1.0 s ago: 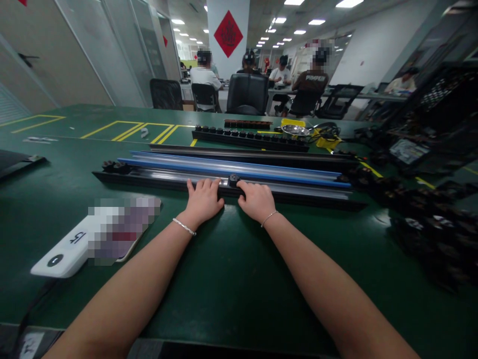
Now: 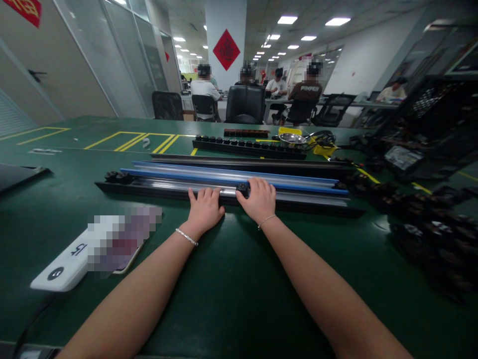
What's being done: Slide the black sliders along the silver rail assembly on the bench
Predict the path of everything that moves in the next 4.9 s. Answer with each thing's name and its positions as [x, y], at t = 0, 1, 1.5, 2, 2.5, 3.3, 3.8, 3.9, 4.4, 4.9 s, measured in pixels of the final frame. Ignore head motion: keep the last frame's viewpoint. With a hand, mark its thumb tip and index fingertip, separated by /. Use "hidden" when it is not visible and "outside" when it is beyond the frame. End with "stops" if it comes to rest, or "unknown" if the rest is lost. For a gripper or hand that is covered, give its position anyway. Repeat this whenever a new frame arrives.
black slider: [243, 187] [252, 188] [255, 188] [258, 188] [259, 189] [265, 189] [267, 191] [268, 190] [272, 190] [276, 191]
right hand: [241, 192]/[247, 183] [249, 190]/[252, 185] [252, 190]/[257, 185] [254, 190]/[259, 187] [256, 190]/[261, 188] [262, 191]/[267, 188] [263, 191]/[267, 190] [264, 191]/[269, 188] [268, 192]/[272, 188] [272, 192]/[276, 188]

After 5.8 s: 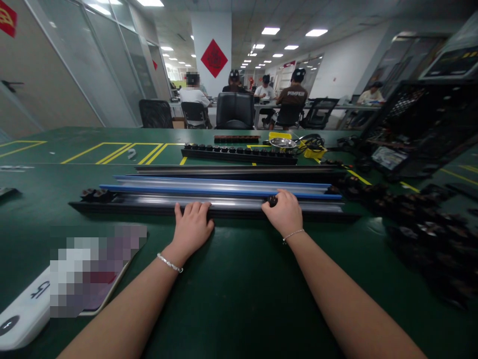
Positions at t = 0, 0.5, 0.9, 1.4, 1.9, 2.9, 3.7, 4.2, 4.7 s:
black slider: [272, 200] [275, 202] [279, 202] [284, 202] [286, 201] [291, 201] [299, 201] [308, 200] [314, 201]
right hand: [268, 203]/[272, 198] [270, 203]/[274, 200] [274, 203]/[277, 200] [280, 203]/[283, 200] [282, 203]/[283, 197] [286, 203]/[288, 196] [295, 204]/[296, 194] [303, 204]/[304, 194] [309, 204]/[312, 194]

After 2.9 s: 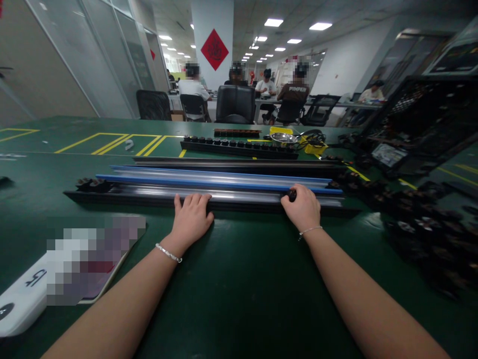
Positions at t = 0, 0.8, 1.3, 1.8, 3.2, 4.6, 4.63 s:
black slider: [292, 194] [300, 195] [309, 194] [315, 196] [333, 197] [350, 200] [352, 200]
right hand: [288, 197]/[289, 190] [296, 198]/[297, 189] [304, 198]/[305, 188] [310, 198]/[313, 188] [325, 199]/[329, 189] [342, 200]/[347, 195] [342, 201]/[348, 195]

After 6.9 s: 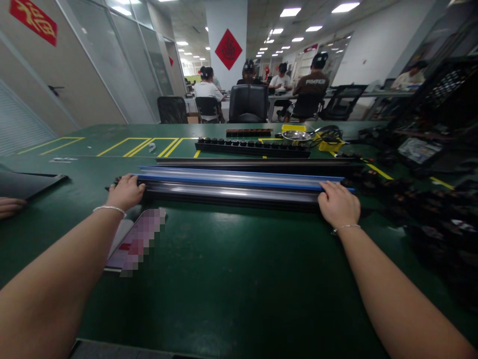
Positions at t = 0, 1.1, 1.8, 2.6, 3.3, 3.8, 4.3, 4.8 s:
black slider: hidden [144, 182] [144, 182] [151, 183] [156, 183] [159, 183] [162, 183] [169, 183]
left hand: [144, 183]/[137, 176] [150, 182]/[141, 180] [150, 185]/[142, 185] [155, 185]/[146, 185] unknown

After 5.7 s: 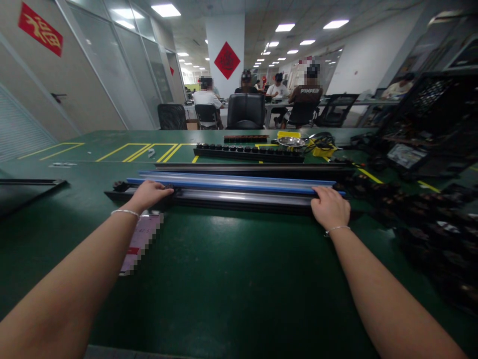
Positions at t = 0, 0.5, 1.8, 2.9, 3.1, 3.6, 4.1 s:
black slider: [170, 188] [178, 190] [182, 191] [186, 191] stops
left hand: [174, 190]/[166, 194] [174, 193]/[170, 193] [174, 202]/[173, 191] [179, 207]/[178, 191] [179, 208]/[178, 191] [181, 209]/[180, 191] [186, 214]/[183, 191]

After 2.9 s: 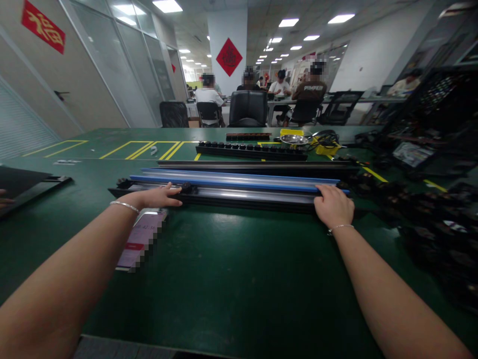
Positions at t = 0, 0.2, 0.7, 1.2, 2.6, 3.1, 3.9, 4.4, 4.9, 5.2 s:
black slider: [188, 188] [189, 188] [190, 189] [191, 188] [204, 190] [209, 190] [218, 191] [223, 190] [226, 190] [227, 190]
left hand: [182, 204]/[180, 189] [182, 205]/[181, 189] [183, 206]/[182, 188] [189, 211]/[185, 188] [210, 208]/[201, 189] [214, 202]/[206, 190] [221, 208]/[213, 191] [222, 208]/[217, 191] [224, 209]/[220, 191] [225, 210]/[221, 191]

